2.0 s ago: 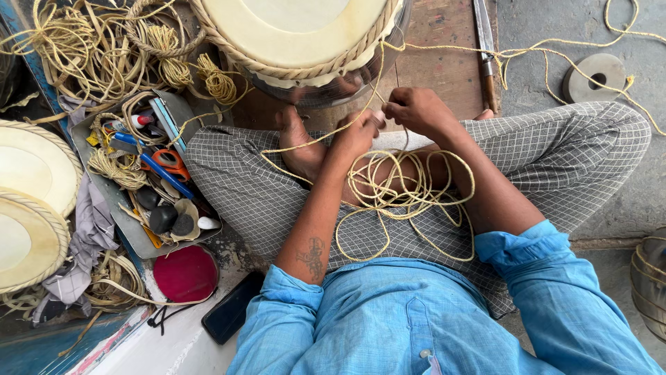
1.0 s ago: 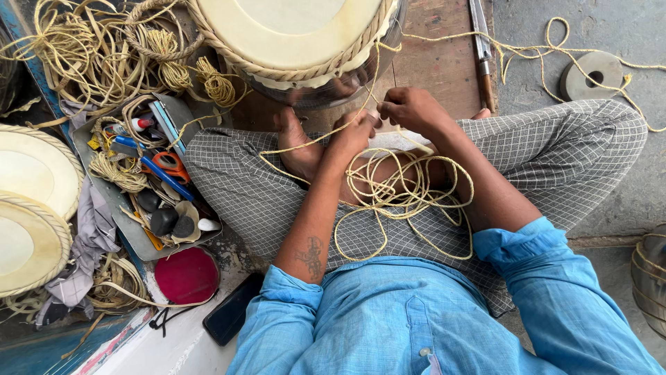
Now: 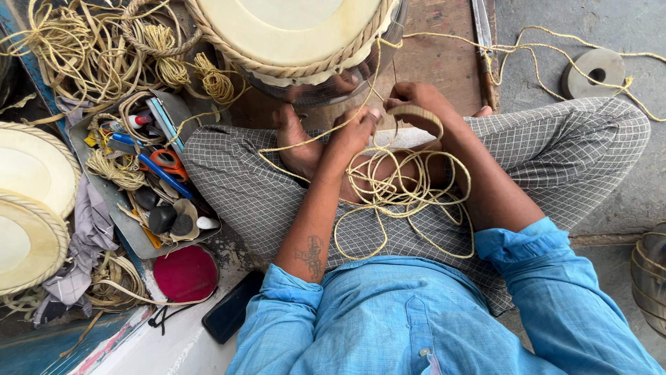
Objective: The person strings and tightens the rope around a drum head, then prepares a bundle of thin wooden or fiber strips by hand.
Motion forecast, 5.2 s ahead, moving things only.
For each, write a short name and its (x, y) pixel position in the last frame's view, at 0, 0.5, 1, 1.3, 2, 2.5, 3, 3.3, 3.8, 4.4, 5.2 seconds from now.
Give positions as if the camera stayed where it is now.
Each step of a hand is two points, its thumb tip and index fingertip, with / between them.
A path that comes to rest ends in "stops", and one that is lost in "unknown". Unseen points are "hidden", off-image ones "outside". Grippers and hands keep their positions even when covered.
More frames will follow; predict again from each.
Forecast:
left hand: (379, 112)/(373, 125) (382, 118)/(375, 121) (376, 110)/(374, 123) (375, 111)/(370, 113) (378, 105)/(378, 116) (397, 125)/(395, 131) (380, 106)/(379, 117) (392, 117)/(387, 122) (377, 111)/(381, 114) (413, 160)/(408, 156) (412, 156)/(409, 151)
right hand: (386, 103)/(395, 108) (393, 110)/(400, 108) (394, 107)/(394, 109) (382, 138)/(388, 135) (395, 120)/(399, 116) (392, 94)/(393, 100) (388, 138)/(390, 136) (405, 115)/(399, 114) (398, 122)/(397, 123) (385, 104)/(387, 109) (388, 98)/(390, 108)

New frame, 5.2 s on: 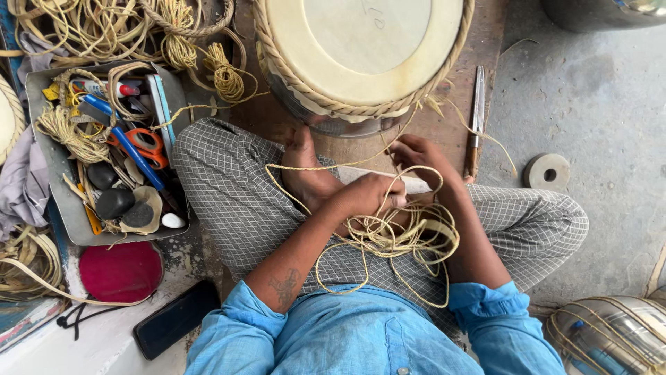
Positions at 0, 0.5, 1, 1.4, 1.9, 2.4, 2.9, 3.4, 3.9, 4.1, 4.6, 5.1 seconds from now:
long pale yellow cord: (395, 229) (391, 222) (393, 217) (392, 215) (394, 223) (395, 219) (390, 220) (393, 222) (386, 222) stops
left hand: (404, 202)/(399, 197) (386, 155)/(378, 158) (384, 157)/(382, 161) (382, 153)/(376, 157) (381, 161)/(371, 132) (388, 155)/(383, 152) (382, 150)/(377, 145) (402, 178)/(398, 175) (386, 148)/(378, 156) (387, 151)/(382, 149) (389, 150)/(384, 158) (403, 176)/(394, 178)
right hand: (393, 144)/(390, 153) (390, 181)/(383, 175) (422, 118)/(425, 113) outside (638, 199)/(620, 204) (431, 135)/(428, 131) (394, 158)/(395, 164) (408, 138)/(403, 142) (388, 182)/(396, 184) (399, 154)/(401, 162) (401, 153)/(403, 159) (404, 136)/(402, 145)

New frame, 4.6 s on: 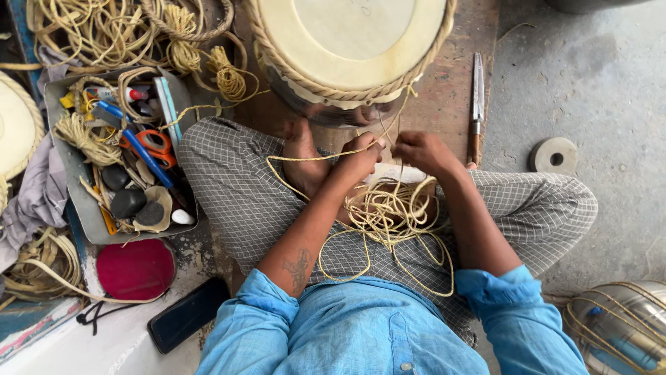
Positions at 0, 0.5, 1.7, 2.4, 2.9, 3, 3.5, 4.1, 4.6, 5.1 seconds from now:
long pale yellow cord: (387, 213) (384, 212) (387, 213) (383, 225) (361, 264) (386, 269) outside outside outside (349, 35)
metal drum with cream head and braided rim: (351, 31) (351, 31) (351, 31) (351, 31) (351, 31) (351, 31) (351, 31) (362, 6) outside outside
left hand: (382, 144)/(378, 152) (397, 168)/(388, 171) (398, 186)/(388, 185) (382, 193)/(375, 189) (305, 181)/(303, 172) (313, 191)/(307, 186) outside (318, 51)/(255, 5) (300, 57)/(246, 19) (379, 131)/(373, 124)
right hand: (393, 146)/(396, 152) (395, 129)/(395, 138) (395, 143)/(394, 146) (395, 181)/(393, 162) (364, 255)/(339, 222) (379, 256)/(352, 233) (339, 155)/(315, 111) (443, 42)/(458, 8) (387, 117)/(396, 112) (374, 164)/(378, 162)

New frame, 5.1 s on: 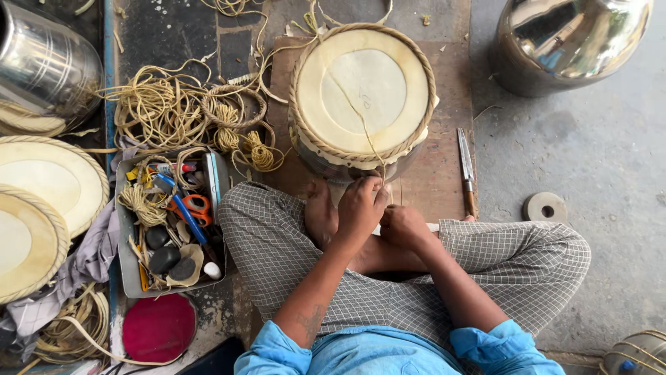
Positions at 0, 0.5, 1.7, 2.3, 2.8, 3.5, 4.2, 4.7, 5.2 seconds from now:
long pale yellow cord: (359, 115) (365, 113) (366, 125) (379, 136) (382, 143) (386, 162) (389, 178) (384, 180) (391, 189)
left hand: (385, 186)/(380, 181) (395, 188)/(390, 185) (383, 189)/(378, 190) (388, 187)/(384, 185) (386, 208)/(386, 200) (385, 215)/(385, 215) (387, 207)/(385, 206) (384, 187)/(383, 186) (383, 197)/(384, 188)
right hand: (384, 221)/(387, 219) (391, 223)/(395, 220) (389, 199)/(384, 194) (385, 217)/(382, 213) (387, 181)/(386, 185) (391, 183)/(386, 185) (390, 188)/(386, 186) (388, 214)/(385, 212) (390, 196)/(389, 195)

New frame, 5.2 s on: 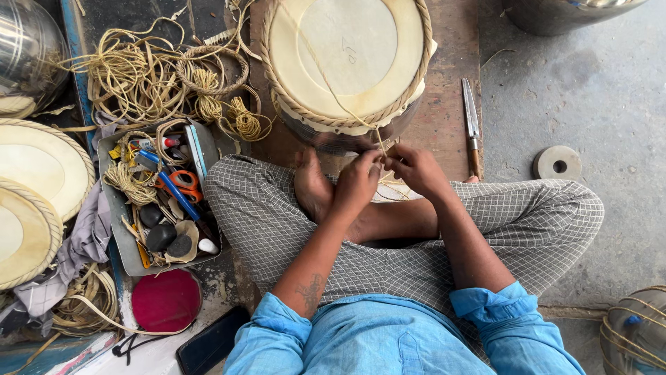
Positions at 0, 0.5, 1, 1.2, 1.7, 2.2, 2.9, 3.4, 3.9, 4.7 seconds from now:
left hand: (381, 165)/(381, 155) (387, 174)/(384, 175) (380, 157)/(379, 155) (380, 169)/(380, 169) (382, 159)/(381, 152) (382, 174)/(382, 167) (384, 174)/(382, 173) (376, 155)/(374, 156) stops
right hand: (388, 163)/(388, 162) (387, 159)/(383, 155) (380, 183)/(380, 178) (389, 163)/(385, 157) (381, 177)/(380, 173) (384, 155)/(385, 156) (384, 155)/(385, 157) (384, 177)/(383, 174) (386, 156)/(393, 155) (382, 153)/(386, 150)

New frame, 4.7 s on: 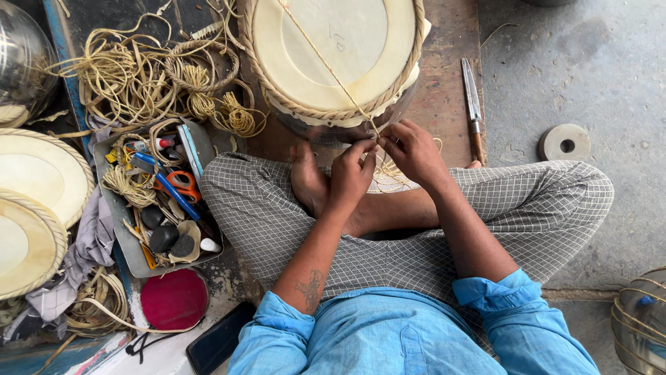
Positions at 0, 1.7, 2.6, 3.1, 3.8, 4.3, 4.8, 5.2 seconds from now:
long pale yellow cord: (385, 158) (375, 150) (202, 148) (280, 193) (300, 176) (265, 195) (245, 184) (101, 252)
left hand: (377, 153)/(375, 144) outside (208, 101)/(205, 102) (272, 213)/(273, 190) (233, 203)/(235, 201) (156, 206)/(100, 192) outside outside/(9, 264)
right hand: (381, 143)/(386, 139) (377, 151)/(379, 147) (382, 133)/(387, 119) (307, 162)/(314, 158) (371, 143)/(377, 137) (371, 165)/(376, 154) (566, 69)/(542, 99) (497, 197)/(487, 209)

